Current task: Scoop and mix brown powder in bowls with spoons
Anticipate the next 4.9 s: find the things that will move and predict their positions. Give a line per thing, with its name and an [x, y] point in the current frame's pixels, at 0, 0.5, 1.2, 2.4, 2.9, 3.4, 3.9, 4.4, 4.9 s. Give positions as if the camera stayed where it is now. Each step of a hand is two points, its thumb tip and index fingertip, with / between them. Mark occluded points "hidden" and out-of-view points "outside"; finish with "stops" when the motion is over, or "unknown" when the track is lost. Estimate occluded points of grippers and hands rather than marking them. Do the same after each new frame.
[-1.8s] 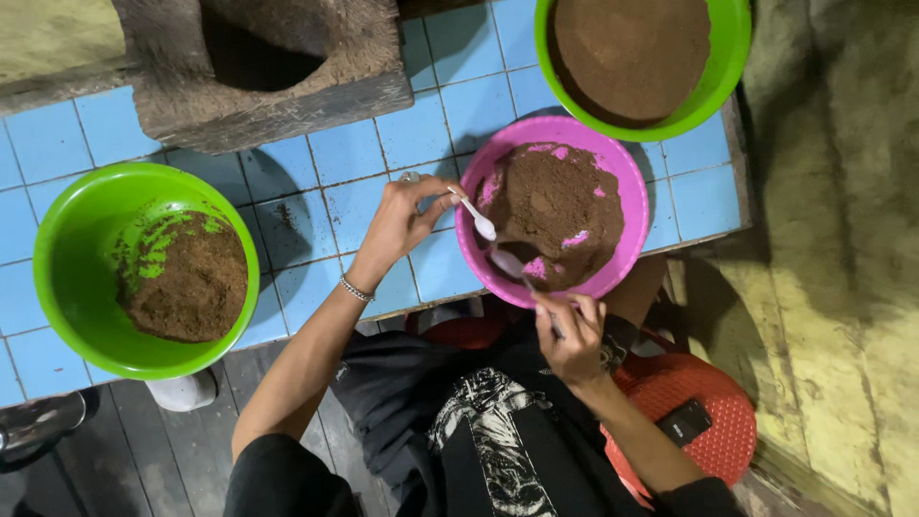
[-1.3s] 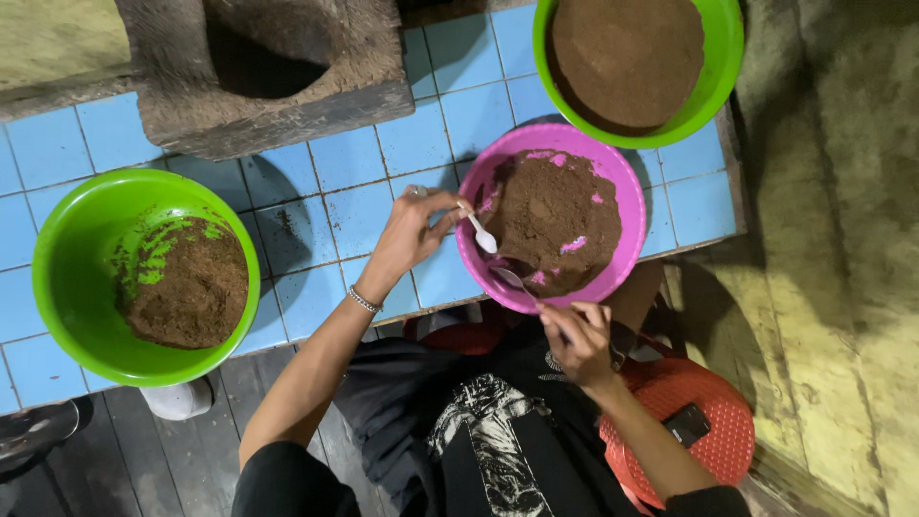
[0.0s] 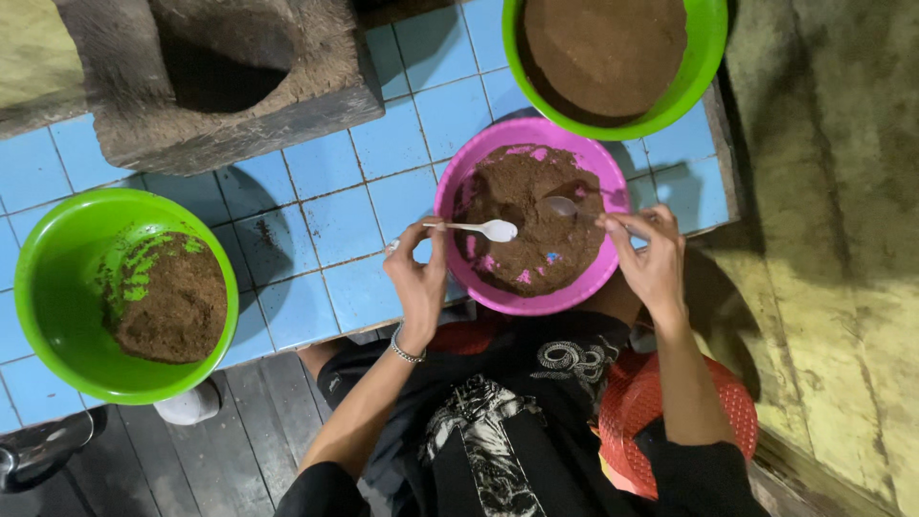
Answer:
white plastic spoon: [477, 227] [484, 200] [477, 235] [464, 236] [456, 234] [465, 235] [452, 226] [449, 232] [511, 281]
metal spoon: [595, 217] [626, 210] [607, 230] [599, 181] [555, 164] [609, 222] [628, 228] [622, 223] [617, 214]
left hand: [441, 225]/[445, 222] [448, 201]/[454, 197] [445, 231]/[450, 230] [427, 234]/[432, 233] [420, 237]/[424, 234] [430, 237]/[435, 234] [422, 237]/[427, 233] [418, 239]/[422, 236] [483, 283]/[487, 281]
right hand: [610, 225]/[608, 221] [651, 226]/[646, 217] [611, 250]/[608, 239] [610, 205]/[606, 192] [568, 185]/[557, 174] [621, 248]/[616, 242] [633, 254]/[631, 243] [643, 236]/[644, 238] [628, 211]/[630, 211]

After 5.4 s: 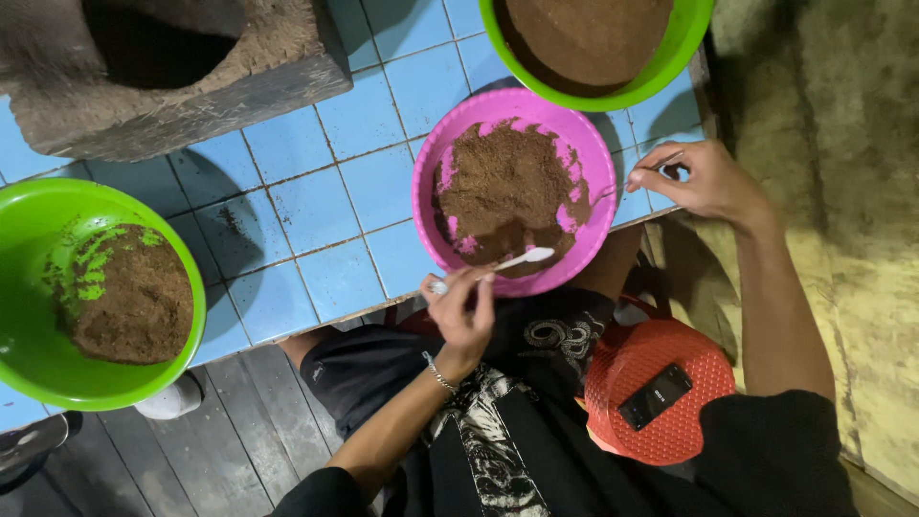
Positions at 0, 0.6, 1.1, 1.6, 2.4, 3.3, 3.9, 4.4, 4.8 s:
white plastic spoon: [517, 260] [509, 271] [523, 265] [518, 255] [485, 233] [442, 247] [456, 238] [439, 227] [419, 222]
metal spoon: [617, 188] [599, 213] [593, 213] [603, 191] [616, 166] [606, 218] [552, 262] [520, 286] [499, 280]
left hand: [489, 276]/[494, 276] [483, 283]/[485, 283] [496, 280]/[500, 280] [494, 274]/[498, 274] [458, 257]/[462, 258] [404, 262]/[411, 261] [429, 235]/[433, 238] [399, 230]/[408, 229] [375, 225]/[386, 221]
right hand: [631, 180]/[630, 186] [610, 213]/[604, 217] [611, 209]/[604, 204] [617, 197]/[611, 188] [619, 182]/[612, 178] [631, 217]/[624, 223] [577, 278]/[571, 275] [544, 303]/[535, 294] [509, 305]/[504, 293]

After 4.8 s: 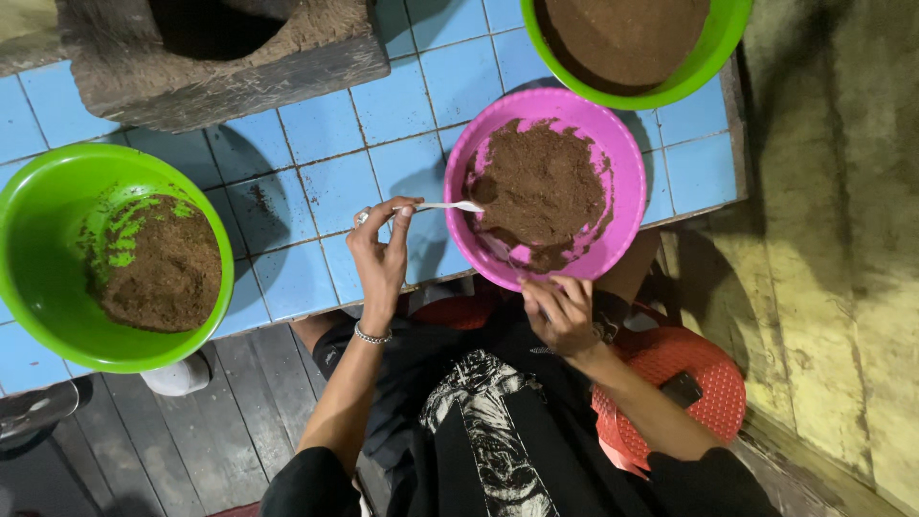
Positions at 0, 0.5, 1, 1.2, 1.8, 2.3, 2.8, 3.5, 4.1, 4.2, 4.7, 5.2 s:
white plastic spoon: [448, 205] [469, 224] [497, 240] [510, 254] [502, 242] [494, 245] [497, 216] [494, 212] [478, 196] stops
metal spoon: [518, 271] [556, 263] [592, 244] [599, 262] [604, 234] [604, 256] [618, 212] [592, 176] [598, 211] [608, 208] [591, 186] [576, 161]
left hand: [405, 206]/[416, 202] [433, 213]/[439, 215] [471, 234]/[475, 236] [487, 244]/[492, 246] [473, 238]/[480, 239] [467, 234]/[472, 239] [462, 206]/[465, 206] [464, 203]/[462, 200] [437, 195]/[437, 192] stops
right hand: [527, 296]/[523, 285] [579, 280]/[572, 275] [617, 251]/[615, 244] [618, 262]/[616, 258] [635, 242]/[632, 236] [625, 255]/[625, 250] [643, 208]/[638, 209] [608, 182]/[605, 181] [617, 218]/[617, 211] [628, 217]/[629, 213] [609, 201]/[606, 197] [599, 169]/[602, 172]

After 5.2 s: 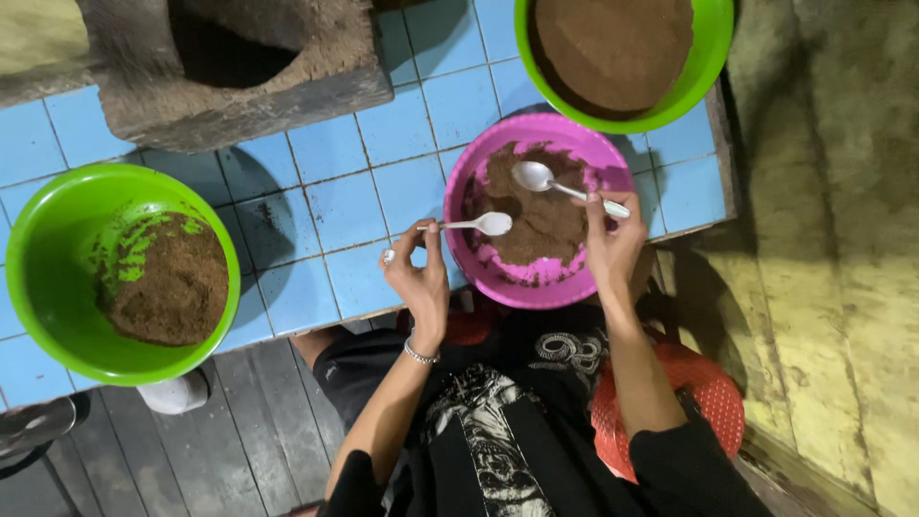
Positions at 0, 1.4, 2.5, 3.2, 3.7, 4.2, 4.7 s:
metal spoon: [567, 190] [596, 238] [595, 240] [600, 231] stops
wooden mortar block: [237, 57] [237, 57] [237, 57] [237, 57] [214, 30] [248, 41] [291, 109]
left hand: [432, 222]/[435, 220] [431, 240]/[433, 236] [437, 250]/[415, 232] [298, 247]/[245, 223] [151, 118]/[52, 135] [184, 123]/[131, 136] [240, 186]/[183, 198]
right hand: [589, 197]/[592, 199] [627, 251]/[615, 247] [613, 247]/[632, 248] [468, 190]/[487, 172] [328, 74]/[379, 34] [367, 47]/[389, 10] [410, 119]/[433, 80]

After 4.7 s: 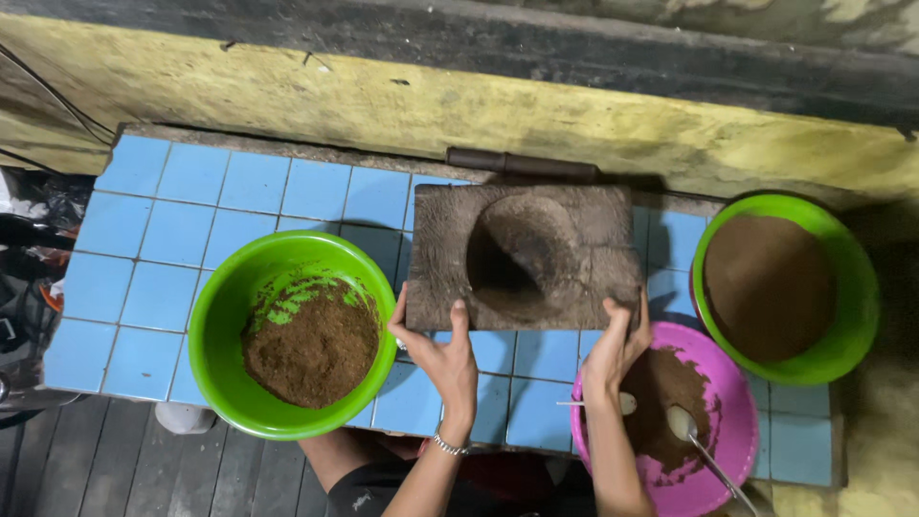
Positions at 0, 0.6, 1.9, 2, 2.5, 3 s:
wooden mortar block: [523, 257] [520, 335] [572, 331] stops
green bowl of fine brown powder: [785, 289] [785, 289] [785, 289] [785, 289] [801, 284] [818, 270]
left hand: [460, 302]/[407, 291] [444, 382]/[396, 369] [757, 365]/[729, 321] [751, 353]/[717, 321] [726, 329]/[700, 303] [735, 320]/[711, 294]
right hand: [608, 299]/[635, 274] [605, 391]/[634, 354] [851, 401]/[840, 385] [827, 396]/[807, 381] [767, 367]/[762, 366] [781, 355]/[768, 352]

